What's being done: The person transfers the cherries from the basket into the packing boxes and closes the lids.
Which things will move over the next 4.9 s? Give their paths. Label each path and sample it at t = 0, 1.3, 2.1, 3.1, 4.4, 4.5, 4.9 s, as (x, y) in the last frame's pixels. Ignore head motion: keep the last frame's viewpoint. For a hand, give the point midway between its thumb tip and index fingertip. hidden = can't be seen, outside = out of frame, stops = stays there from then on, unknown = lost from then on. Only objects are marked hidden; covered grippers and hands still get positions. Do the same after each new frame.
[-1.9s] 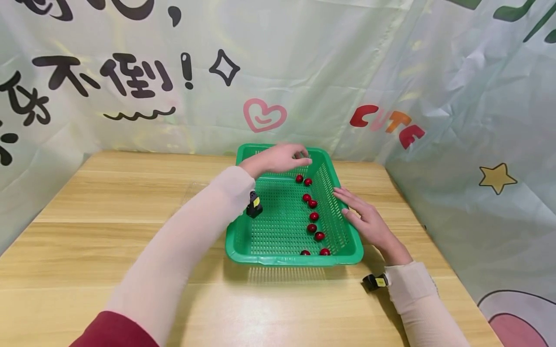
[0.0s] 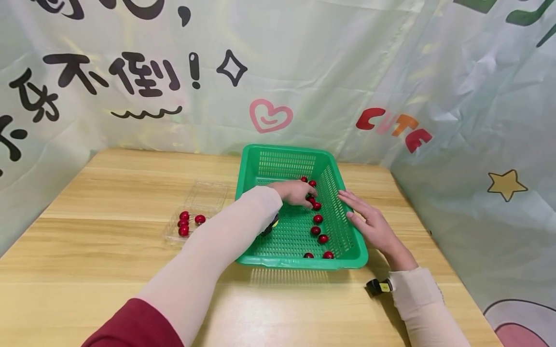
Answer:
red cherry: (310, 199) (313, 186) (311, 175) (303, 166) (235, 173) (229, 175) (213, 186)
left hand: (321, 203) (322, 193) (322, 182) (314, 174) (245, 177) (240, 178) (222, 187)

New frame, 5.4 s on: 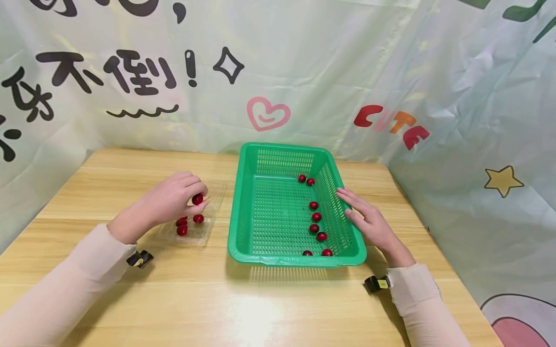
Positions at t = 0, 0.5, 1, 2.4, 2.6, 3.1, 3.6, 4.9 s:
red cherry: (197, 200) (189, 211) (185, 219) (183, 225) (183, 223) (189, 223) stops
left hand: (207, 200) (202, 211) (195, 221) (195, 231) (196, 227) (204, 207) (234, 187) (305, 164)

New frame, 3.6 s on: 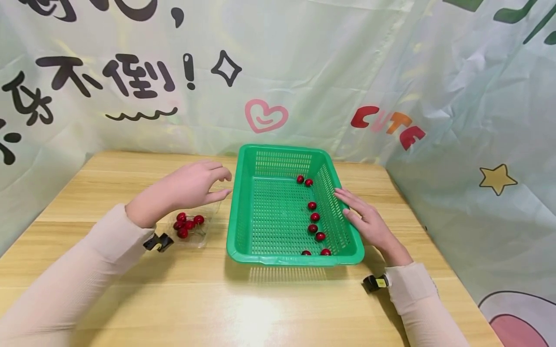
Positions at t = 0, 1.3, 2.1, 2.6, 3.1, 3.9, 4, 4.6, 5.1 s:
left hand: (232, 187) (302, 165) (325, 176) (332, 190) (327, 199) (319, 213) (317, 213) (314, 213) (316, 207)

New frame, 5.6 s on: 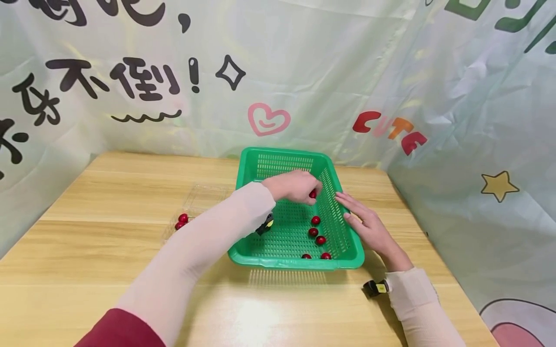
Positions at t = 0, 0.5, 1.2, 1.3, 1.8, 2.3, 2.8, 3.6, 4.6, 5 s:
red cherry: (313, 194) (308, 186) (308, 186) (308, 187) (299, 180) (275, 177) (251, 178) (227, 185) (208, 201) (199, 213)
left hand: (320, 201) (317, 194) (315, 190) (315, 191) (304, 183) (282, 179) (260, 182) (238, 190) (217, 205) (207, 218)

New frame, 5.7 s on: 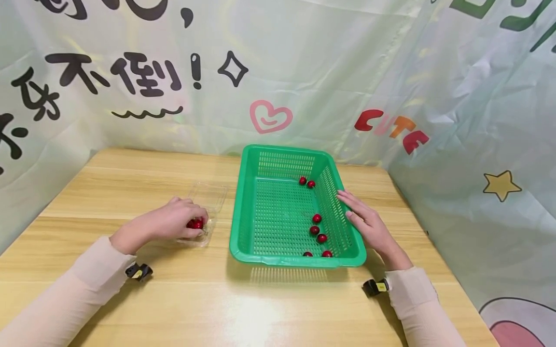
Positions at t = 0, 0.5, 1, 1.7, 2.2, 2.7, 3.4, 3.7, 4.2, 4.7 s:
red cherry: (197, 224) (192, 240) stops
left hand: (206, 230) (211, 207) (241, 185) (298, 168) (321, 175) (329, 189) (327, 210) (326, 215) (324, 222) (323, 217)

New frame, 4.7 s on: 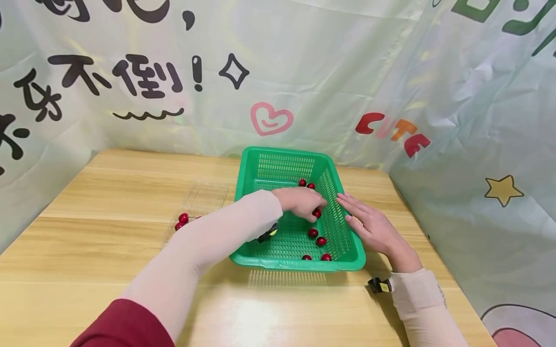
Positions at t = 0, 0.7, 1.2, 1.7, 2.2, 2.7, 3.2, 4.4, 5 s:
red cherry: (316, 213) (315, 198) (309, 185) (298, 176) (278, 172) (254, 174) (221, 184) (187, 219) (188, 231)
left hand: (323, 219) (321, 204) (316, 191) (303, 181) (286, 176) (262, 177) (229, 186) (196, 223) (198, 235)

